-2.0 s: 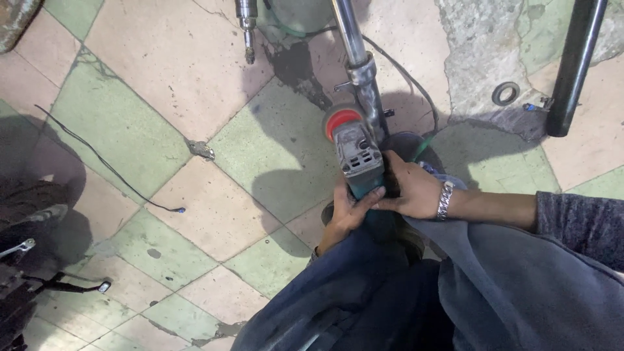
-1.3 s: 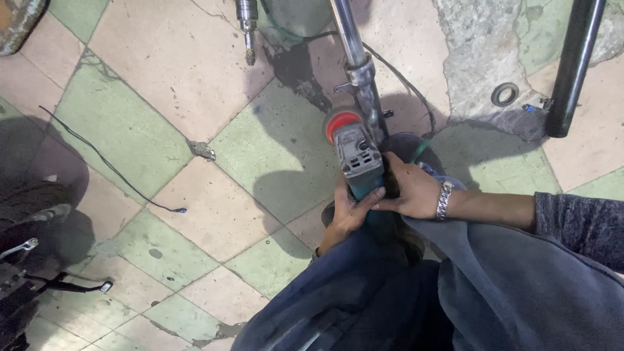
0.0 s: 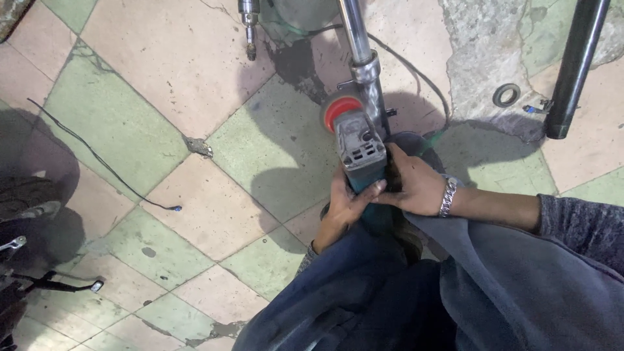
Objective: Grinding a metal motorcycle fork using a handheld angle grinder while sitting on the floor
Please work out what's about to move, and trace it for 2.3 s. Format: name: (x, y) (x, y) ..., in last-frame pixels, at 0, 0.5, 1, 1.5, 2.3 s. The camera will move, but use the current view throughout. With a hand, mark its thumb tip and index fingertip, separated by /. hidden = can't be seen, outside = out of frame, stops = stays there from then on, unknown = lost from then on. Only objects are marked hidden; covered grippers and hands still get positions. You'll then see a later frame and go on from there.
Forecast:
left hand: (386, 184)/(365, 151) (377, 175)/(367, 152) (383, 176)/(373, 153) (384, 177)/(375, 152) (390, 177)/(381, 152)
right hand: (372, 196)/(379, 158) (368, 189)/(382, 138) (371, 194)/(381, 154) (370, 193)/(383, 152) (384, 199)/(393, 150)

